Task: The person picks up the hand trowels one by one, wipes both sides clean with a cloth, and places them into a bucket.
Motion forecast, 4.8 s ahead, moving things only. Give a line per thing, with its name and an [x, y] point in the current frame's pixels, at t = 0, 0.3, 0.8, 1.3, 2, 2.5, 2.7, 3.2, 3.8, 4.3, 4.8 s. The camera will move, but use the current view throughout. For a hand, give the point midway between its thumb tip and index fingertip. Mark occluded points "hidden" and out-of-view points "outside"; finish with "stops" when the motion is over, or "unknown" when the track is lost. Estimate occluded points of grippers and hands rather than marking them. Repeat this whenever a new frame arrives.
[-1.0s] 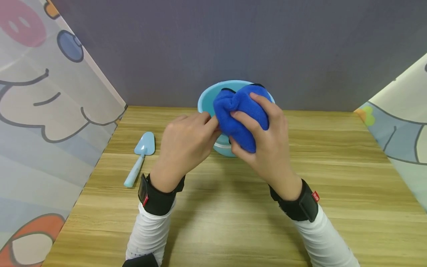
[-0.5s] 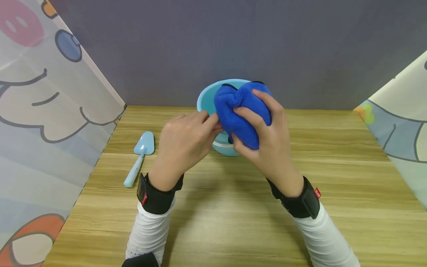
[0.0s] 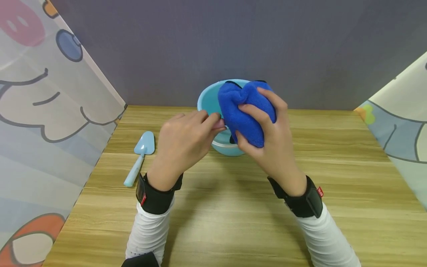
blue cloth with black trim: [246, 110] [254, 108] [257, 108] [264, 106] [276, 102] [282, 102] [281, 101] [287, 99] [289, 97] [285, 99] [255, 108]
purple trowel with pink handle: [221, 123] [226, 121] [227, 121] [228, 121] [228, 119] [231, 118] [231, 118] [229, 116] [221, 109] [220, 111] [220, 115]
left hand: [216, 126] [214, 126] [213, 126] [213, 124] [213, 122] [217, 119] [216, 116] [214, 116] [205, 113] [205, 117] [208, 123]
right hand: [241, 118] [249, 114] [254, 113] [262, 110] [275, 103] [281, 100] [281, 100] [287, 96] [290, 95] [287, 98] [252, 115]

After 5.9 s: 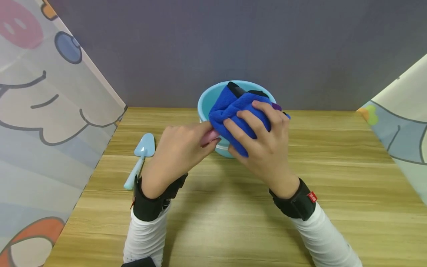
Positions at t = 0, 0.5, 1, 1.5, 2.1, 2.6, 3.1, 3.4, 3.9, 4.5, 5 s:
blue cloth with black trim: [240, 111] [242, 110] [244, 109] [247, 109] [254, 106] [255, 106] [255, 109] [258, 110] [263, 110] [270, 110] [282, 106]
purple trowel with pink handle: [213, 135] [217, 134] [221, 130] [226, 126] [228, 123] [227, 124] [227, 125] [228, 124] [229, 122] stops
right hand: [229, 130] [234, 125] [238, 122] [242, 118] [252, 112] [255, 110] [255, 110] [257, 110] [265, 105] [275, 103] [287, 97]

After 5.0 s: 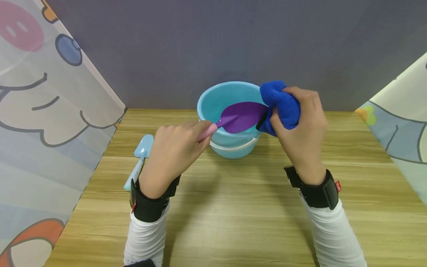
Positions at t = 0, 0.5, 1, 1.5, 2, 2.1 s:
blue cloth with black trim: [280, 106] [282, 105] [258, 122] [247, 126] [233, 119] [231, 118]
purple trowel with pink handle: [225, 121] [220, 118] [214, 115] [221, 137] [215, 134] [212, 134]
left hand: [203, 137] [204, 128] [200, 122] [216, 140] [212, 137] [209, 137]
right hand: [285, 97] [288, 96] [268, 114] [246, 123] [226, 128] [218, 132]

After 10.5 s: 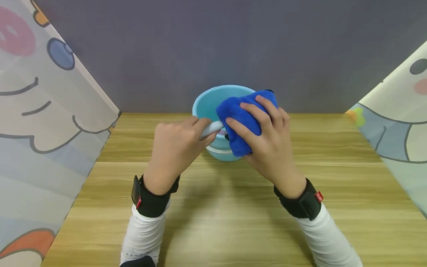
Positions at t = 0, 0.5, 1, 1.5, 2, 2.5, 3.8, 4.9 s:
blue cloth with black trim: [244, 119] [244, 118] [245, 118] [245, 117] [248, 116] [253, 113] [274, 107] [293, 103]
light blue trowel: [217, 126] [217, 126] [218, 126] [218, 126] [221, 124] [223, 122] [220, 119] [211, 112]
left hand: [208, 131] [207, 132] [208, 132] [208, 132] [207, 132] [203, 131] [197, 127] [196, 118]
right hand: [229, 132] [231, 127] [233, 126] [233, 127] [237, 124] [246, 118] [270, 104] [288, 97]

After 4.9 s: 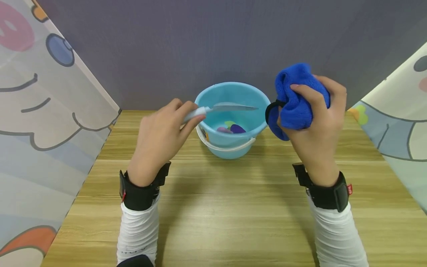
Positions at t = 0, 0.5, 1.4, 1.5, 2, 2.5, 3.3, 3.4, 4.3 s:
blue cloth with black trim: [298, 100] [298, 106] [240, 123] [239, 123] [237, 121] [237, 121] [241, 120] [242, 120] [247, 119]
light blue trowel: [213, 109] [214, 110] [208, 124] [207, 125] [212, 125] [214, 124] [217, 124] stops
left hand: [198, 115] [201, 116] [208, 127] [208, 127] [210, 125] [211, 124] [210, 124] stops
right hand: [292, 94] [291, 105] [228, 139] [227, 139] [228, 130] [228, 130] [232, 128] [233, 128] [239, 125]

